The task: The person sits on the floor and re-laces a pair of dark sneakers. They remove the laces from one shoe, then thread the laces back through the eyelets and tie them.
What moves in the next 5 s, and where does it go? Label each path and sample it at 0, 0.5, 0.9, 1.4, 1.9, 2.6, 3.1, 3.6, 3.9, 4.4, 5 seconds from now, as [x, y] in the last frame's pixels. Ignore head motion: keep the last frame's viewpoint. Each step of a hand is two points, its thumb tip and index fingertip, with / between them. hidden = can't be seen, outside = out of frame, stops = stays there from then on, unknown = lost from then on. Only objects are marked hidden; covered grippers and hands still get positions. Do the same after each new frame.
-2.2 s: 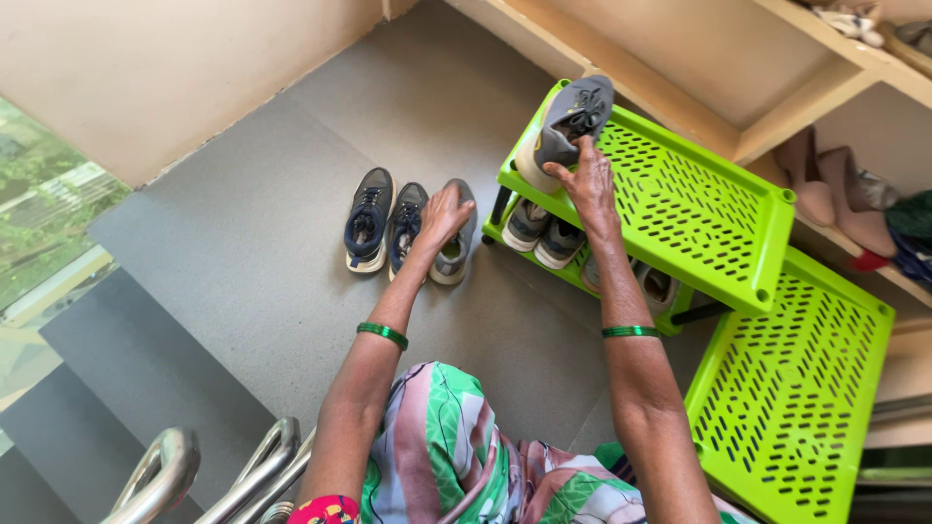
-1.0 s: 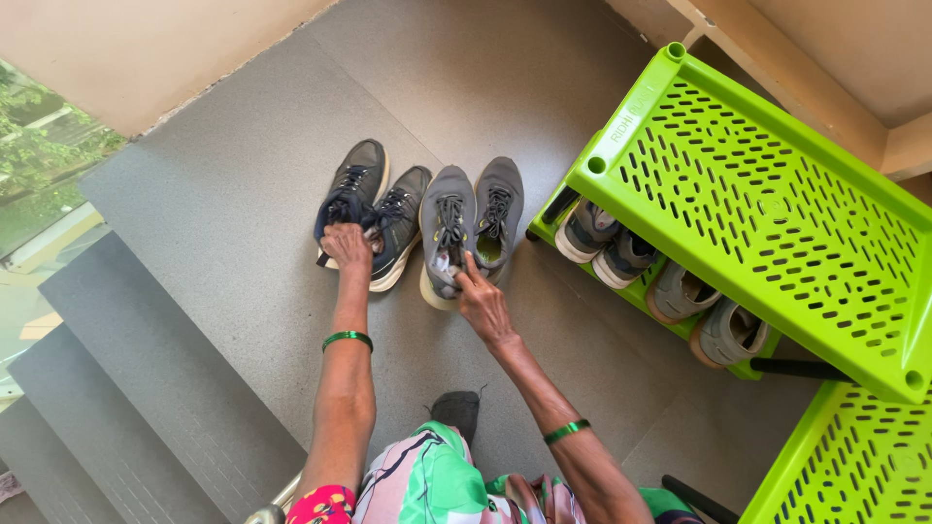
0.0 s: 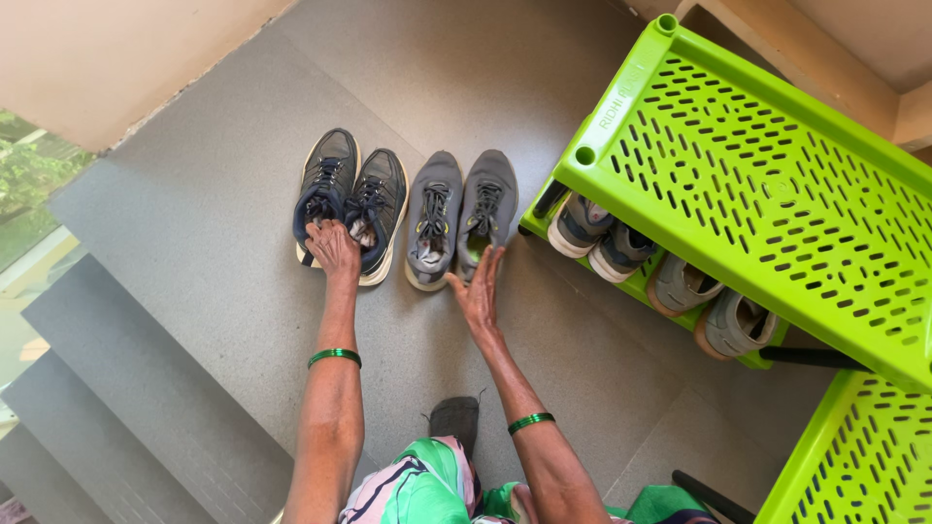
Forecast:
gray moccasin with navy laces: [737, 325] [737, 325] [737, 325] [737, 325] [745, 316] [772, 376] outside outside outside outside outside
gray moccasin with navy laces: [681, 287] [681, 287] [681, 287] [681, 287] [681, 287] [681, 287] [681, 287] [681, 287] [681, 287] [681, 287] [703, 295]
left hand: [341, 234]/[338, 229] [375, 229]/[357, 211] [554, 267]/[543, 261] [699, 347]/[710, 329] [696, 342]/[724, 307] [730, 417]/[736, 378] outside outside outside [801, 477]/[809, 428] [658, 330]/[668, 285]
right hand: [441, 272]/[494, 237] [480, 324]/[509, 287] [597, 370]/[612, 350] [729, 349]/[768, 334] [729, 326]/[738, 308] [748, 413]/[752, 388] outside outside outside [866, 520]/[894, 509] [680, 310]/[710, 274]

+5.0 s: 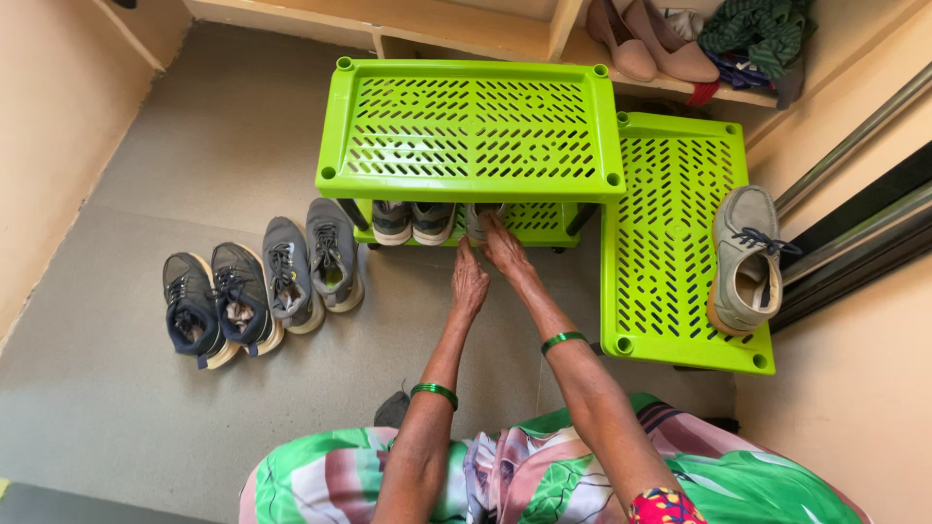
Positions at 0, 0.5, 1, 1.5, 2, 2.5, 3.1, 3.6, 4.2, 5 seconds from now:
gray moccasin with navy laces: [746, 262] [746, 262] [746, 262] [746, 262] [746, 262] [746, 262] [746, 262] [746, 262] [716, 254] [721, 188]
gray moccasin with navy laces: [482, 223] [491, 228] [535, 313] [673, 281] [682, 241] [677, 236] [688, 246] [688, 246] [656, 232] [661, 180]
left hand: [477, 265]/[463, 230] [470, 271]/[457, 238] [531, 350]/[523, 312] [640, 348]/[647, 297] [651, 330]/[657, 285] [644, 326]/[646, 284] [515, 293]/[506, 272] [500, 294]/[495, 272] [658, 304]/[649, 271] [639, 237]/[642, 228]
right hand: [481, 242]/[479, 206] [490, 251]/[490, 235] [554, 347]/[552, 325] [669, 328]/[677, 317] [670, 294]/[674, 280] [666, 291]/[668, 276] [555, 325]/[557, 310] [559, 260]/[567, 259] [680, 306]/[706, 297] [704, 241]/[717, 231]

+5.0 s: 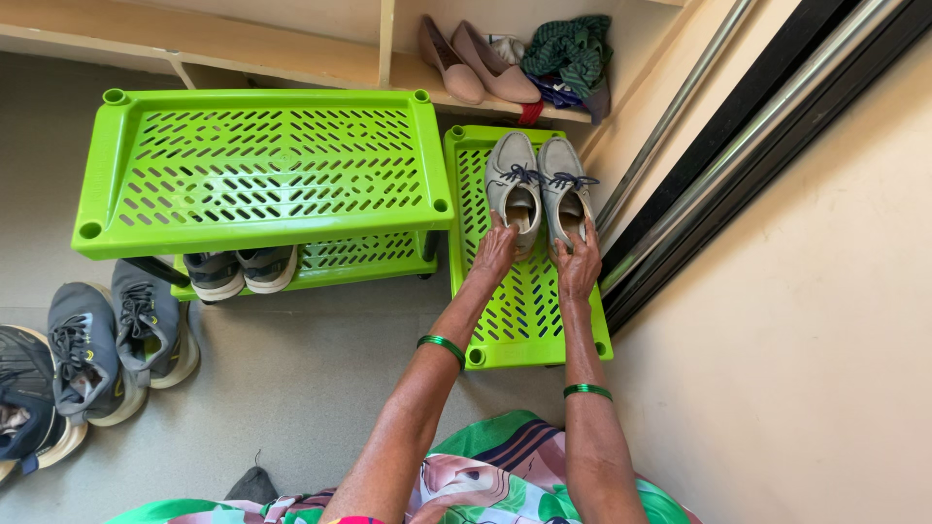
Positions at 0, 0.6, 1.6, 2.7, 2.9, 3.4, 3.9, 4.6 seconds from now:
navy and gray sneaker: [268, 269] [268, 269] [274, 270] [316, 285] [343, 323] [494, 339] [578, 335] [613, 298]
navy and gray sneaker: [214, 275] [214, 275] [219, 275] [243, 289] stops
left hand: [508, 245]/[509, 235] [459, 283]/[454, 266] [263, 280]/[240, 251] [319, 272]/[315, 288] [357, 289]/[346, 298] [506, 316]/[482, 322] [582, 365]/[563, 334] [598, 360]/[583, 320]
right hand: [561, 242]/[570, 231] [497, 262]/[499, 250] [294, 279]/[297, 252] [338, 306]/[349, 299] [362, 334]/[372, 325] [520, 379]/[531, 364] [586, 375]/[593, 367] [597, 353]/[604, 349]

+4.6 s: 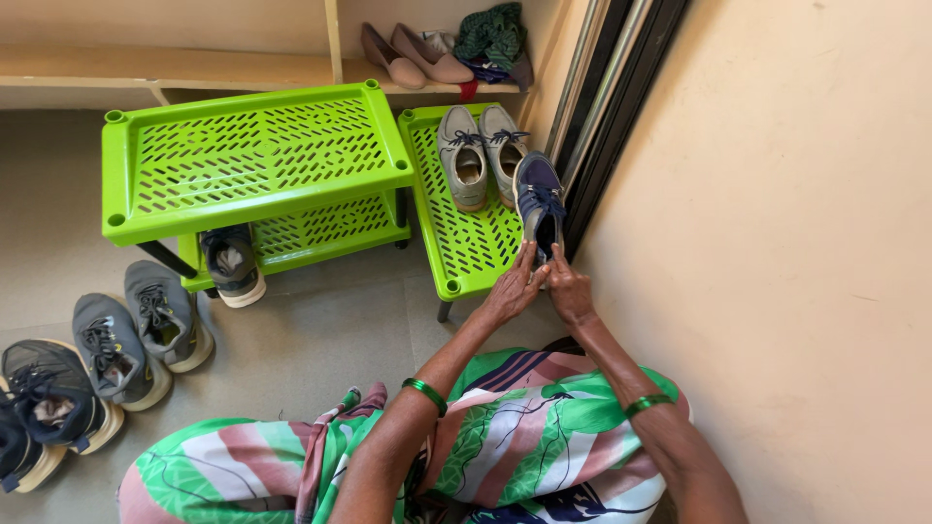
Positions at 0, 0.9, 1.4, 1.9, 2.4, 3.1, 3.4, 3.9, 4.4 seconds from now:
navy and gray sneaker: [233, 265] [233, 265] [233, 265] [233, 265] [236, 252] [292, 289] [365, 284] [453, 220] [448, 233]
left hand: [544, 268]/[529, 242] [537, 269]/[538, 243] [463, 261]/[457, 247] [289, 266]/[278, 267] [248, 272]/[242, 270] [304, 292]/[296, 306] [377, 283]/[366, 288] [472, 259]/[457, 250] [419, 267]/[404, 261]
right hand: [547, 270]/[553, 266] [542, 258]/[543, 242] [472, 265]/[473, 259] [339, 301]/[334, 284] [268, 280]/[264, 268] [328, 311]/[333, 296] [403, 314]/[412, 298] [484, 266]/[484, 256] [479, 283]/[483, 265]

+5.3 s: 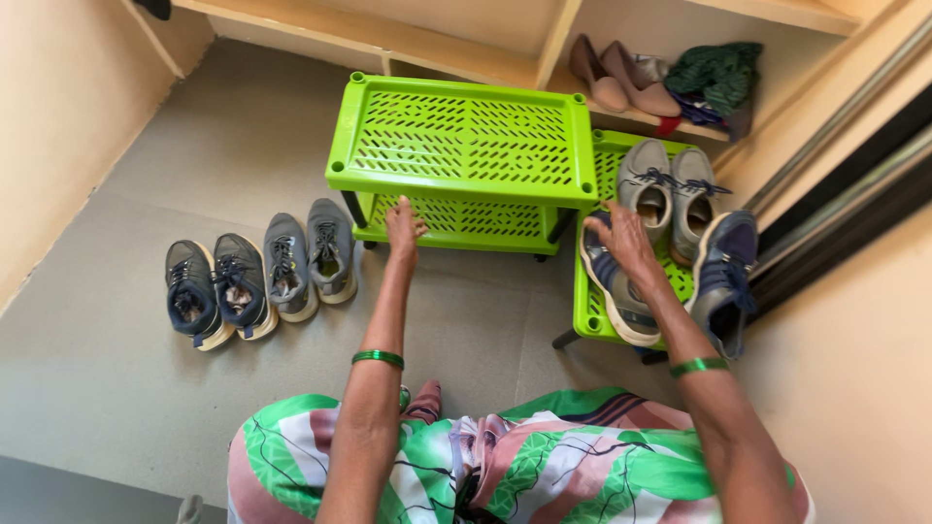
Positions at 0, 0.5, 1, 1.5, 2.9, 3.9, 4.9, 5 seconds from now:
navy and gray sneaker: [616, 279] [616, 279] [616, 279] [616, 279] [510, 180] [473, 180] [478, 178] [478, 173]
green two-tier plastic shoe rack: [465, 140] [473, 130] [460, 154] [459, 161] stops
left hand: [402, 191]/[407, 202] [373, 173]/[373, 184] [369, 184]/[381, 196] [395, 199]/[366, 197] [484, 177]/[459, 154] [418, 73]/[425, 74] [488, 168]/[468, 147] [483, 168]/[464, 158]
right hand: [587, 219]/[605, 201] [574, 185]/[606, 172] [575, 208]/[592, 192] [625, 238]/[644, 228] [545, 186]/[550, 175] [417, 247]/[366, 249] [493, 153]/[483, 133] [500, 151]/[491, 138]

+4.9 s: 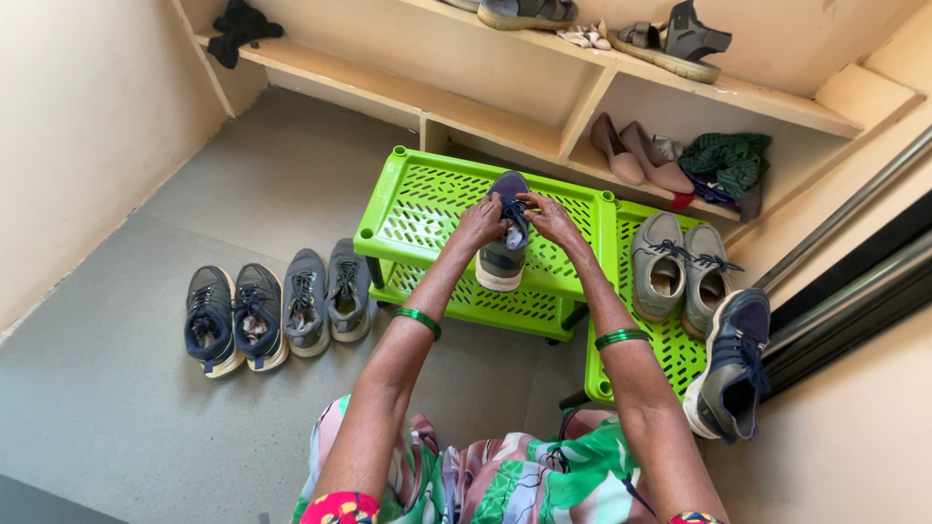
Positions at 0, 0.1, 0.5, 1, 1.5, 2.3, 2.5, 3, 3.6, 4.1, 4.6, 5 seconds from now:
left hand: [513, 222]/[495, 199] [508, 221]/[490, 209] [489, 216]/[490, 214] [486, 214]/[488, 215] [479, 197]/[486, 192] [458, 195]/[466, 197] [462, 197]/[478, 191] [479, 208]/[488, 190] [507, 223]/[496, 224] [508, 226]/[506, 220] [506, 212]/[503, 201] [502, 212]/[501, 205]
right hand: [520, 209]/[512, 189] [526, 207]/[518, 194] [532, 184]/[525, 191] [523, 190]/[530, 200] [522, 234]/[507, 200] [533, 231]/[545, 238] [533, 245]/[539, 248] [533, 219]/[532, 214] [531, 226]/[533, 222] [513, 212]/[517, 223] [516, 205]/[518, 211] [524, 214]/[531, 224]

